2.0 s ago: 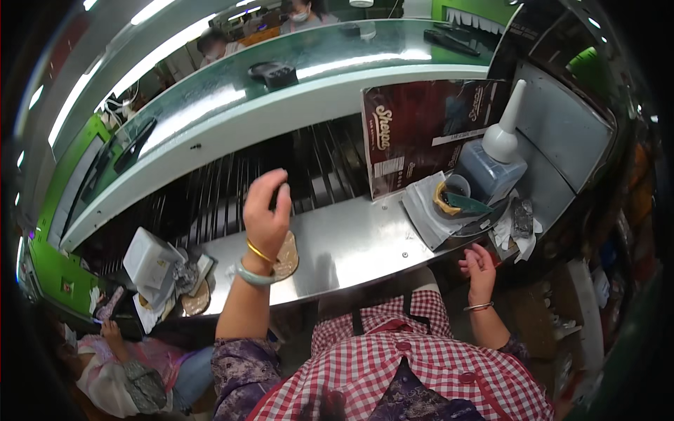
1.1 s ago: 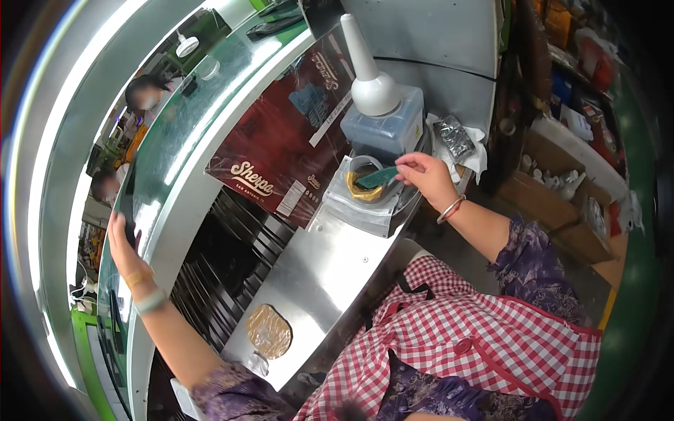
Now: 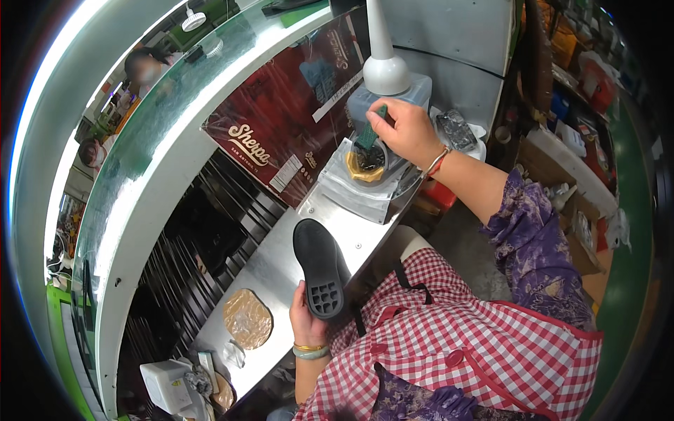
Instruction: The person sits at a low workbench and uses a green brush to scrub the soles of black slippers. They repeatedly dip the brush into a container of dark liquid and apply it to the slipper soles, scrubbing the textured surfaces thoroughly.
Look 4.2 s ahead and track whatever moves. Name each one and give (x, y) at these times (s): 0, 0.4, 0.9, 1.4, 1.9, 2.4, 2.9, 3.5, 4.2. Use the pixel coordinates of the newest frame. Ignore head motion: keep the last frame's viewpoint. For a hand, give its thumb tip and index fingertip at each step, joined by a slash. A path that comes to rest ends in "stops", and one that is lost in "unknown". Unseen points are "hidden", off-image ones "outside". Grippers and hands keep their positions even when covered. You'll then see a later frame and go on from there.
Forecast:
black slipper sole: (318, 267) (309, 265) (309, 270) (309, 270) (309, 270) (309, 270) (309, 270) (308, 263) (301, 281)
green brush: (371, 131) (370, 120) (376, 95) (373, 130) (373, 148) (365, 144) (367, 136) (374, 147) (382, 158)
tan tape-wrapped round pad: (249, 319) (249, 319) (249, 319) (253, 315) (264, 310) (269, 304) (264, 305) (260, 309) (260, 309)
left hand: (300, 284)/(315, 277) (291, 282)/(309, 267) (274, 306)/(257, 298) (262, 319)/(238, 318) (267, 318)/(240, 317) (270, 313)/(242, 310) (263, 315)/(235, 312) (323, 294)/(291, 281) (288, 303)/(307, 282)
right hand: (371, 118)/(374, 115) (371, 103)/(373, 101) (377, 75)/(377, 78) (375, 110)/(375, 112) (370, 140)/(371, 138) (364, 136)/(366, 131) (368, 126)/(370, 123) (375, 140)/(374, 136) (385, 149)/(382, 148)

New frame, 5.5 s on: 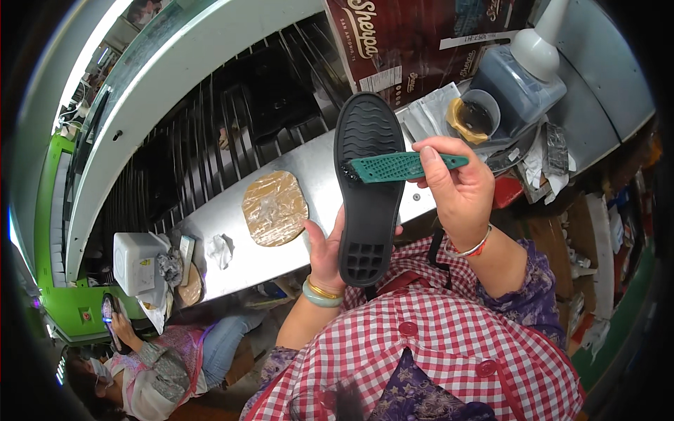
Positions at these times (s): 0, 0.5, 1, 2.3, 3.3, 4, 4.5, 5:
black slipper sole: (370, 189) (361, 177) (351, 170) (376, 172) (401, 216) (399, 243) (399, 250) (278, 163)
green brush: (402, 166) (391, 180) (387, 194) (391, 237) (367, 254) (369, 256) (405, 245) (489, 106)
left hand: (296, 222)/(363, 190) (295, 212)/(354, 178) (293, 200)/(342, 167) (300, 184)/(371, 159) (325, 181)/(403, 196) (332, 186)/(410, 220) (315, 198)/(392, 228) (268, 203)/(276, 164)
right hand: (425, 152)/(420, 145) (413, 166)/(409, 162) (405, 179)/(401, 178) (414, 224)/(406, 218) (380, 232)/(373, 233) (376, 240)/(373, 243) (417, 224)/(412, 229) (512, 95)/(501, 93)

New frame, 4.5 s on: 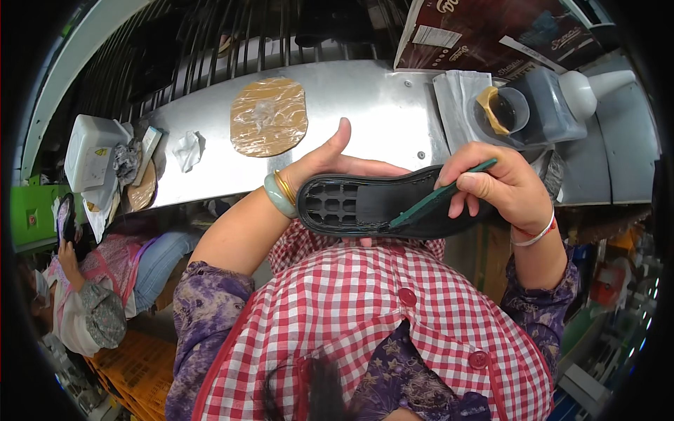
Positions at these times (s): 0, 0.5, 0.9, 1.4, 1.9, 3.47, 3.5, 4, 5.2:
black slipper sole: (395, 204) (312, 63) (351, 150) (387, 113) (373, 104) (394, 115) (393, 115) (390, 113) (387, 138)
green brush: (437, 196) (535, 111) (524, 119) (514, 128) (435, 140) (453, 132) (451, 133) (440, 147) (391, 184)
left hand: (341, 114)/(407, 177) (286, 100)/(308, 64) (307, 149)/(356, 156) (344, 112)/(391, 120) (312, 127)/(381, 113) (346, 149)/(405, 136) (344, 146)/(404, 136) (325, 124)/(397, 129) (330, 111)/(395, 120)
right hand: (459, 178)/(449, 182) (558, 114)/(548, 107) (540, 118)/(532, 114) (537, 131)/(526, 127) (470, 139)/(452, 123) (489, 124)/(470, 120) (486, 126)/(468, 121) (472, 137)/(453, 135) (419, 173)/(407, 168)

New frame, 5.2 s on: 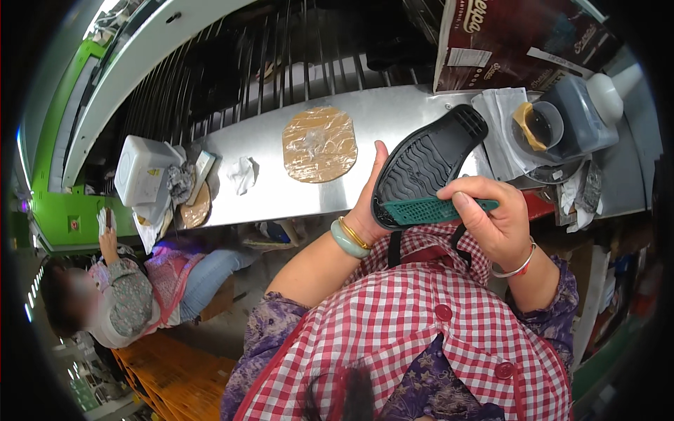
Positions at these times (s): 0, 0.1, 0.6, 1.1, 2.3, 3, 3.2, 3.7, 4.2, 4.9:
black slipper sole: (430, 164) (422, 173) (378, 190) (358, 186) (360, 195) (357, 203) (360, 195) hidden hidden hidden
green brush: (432, 209) (425, 211) (378, 191) (366, 181) (428, 174) (442, 180) (527, 134) (600, 191) (593, 179) (592, 165)
left hand: (375, 140)/(436, 146) (374, 142)/(437, 151) (371, 150)/(413, 171) (356, 153)/(386, 179) (344, 163)/(363, 180) (340, 164)/(379, 183) (333, 172)/(380, 176) unknown
right hand: (457, 198)/(446, 194) (448, 196)/(437, 192) (390, 168)/(382, 178) (378, 161)/(371, 170) (444, 167)/(433, 168) (471, 198)/(464, 180) (564, 185)/(550, 146) (598, 266)/(606, 212) (606, 225)/(601, 187) (607, 184)/(601, 168)

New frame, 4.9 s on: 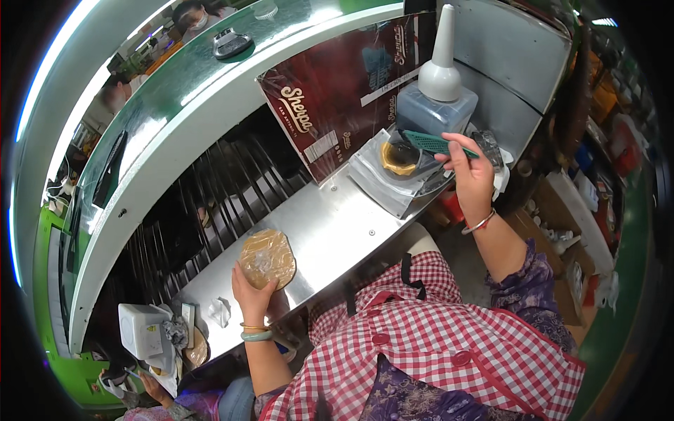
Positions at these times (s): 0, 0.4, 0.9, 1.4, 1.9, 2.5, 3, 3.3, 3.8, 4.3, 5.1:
green brush: (434, 144) (401, 136) (410, 137) (414, 134) (427, 118) (427, 122) (424, 124) (385, 199) (390, 226) (419, 138) (412, 135)
tan tape-wrapped round pad: (265, 261) (269, 261) (291, 256) (340, 240) (345, 238) (368, 227) (373, 233) (379, 232) (378, 228) (362, 222) (364, 226)
left hand: (274, 283)/(236, 263) (282, 282)/(247, 264) (302, 281)/(268, 255) (326, 257)/(303, 227) (349, 269)/(317, 230) (357, 241)/(331, 210) (362, 247)/(333, 213) (386, 266)/(349, 227) (381, 261)/(344, 225) (365, 257)/(331, 227) (367, 258)/(338, 230)
right hand: (452, 145)/(444, 138) (407, 133)/(409, 128) (412, 129)/(412, 130) (424, 123)/(421, 124) (443, 108)/(436, 109) (440, 112)/(435, 113) (439, 113)/(432, 114) (399, 204)/(395, 195) (407, 239)/(400, 230) (426, 128)/(425, 124) (414, 119)/(416, 124)

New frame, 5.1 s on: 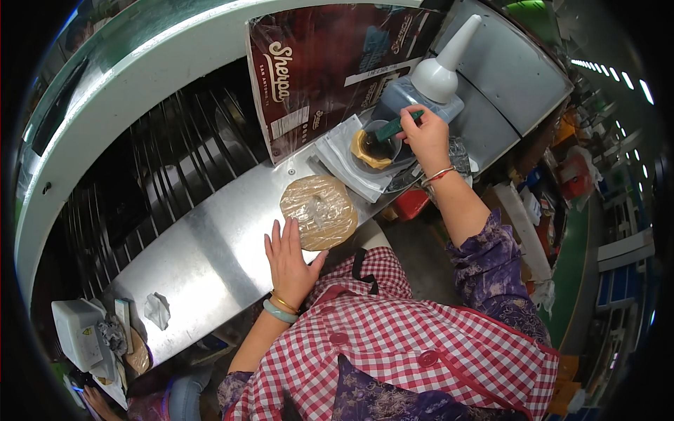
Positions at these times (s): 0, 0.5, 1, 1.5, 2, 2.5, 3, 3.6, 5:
green brush: (395, 127) (397, 123) (393, 130) (390, 128) (391, 128) (388, 132) (380, 135) stops
right hand: (402, 111)/(401, 116) (408, 107)/(407, 109) (399, 115)/(400, 119) (400, 111)/(399, 116) (404, 109)/(402, 114) (397, 115)/(397, 119) (390, 115)/(389, 121) (397, 118)/(391, 124) (383, 132)/(385, 127)

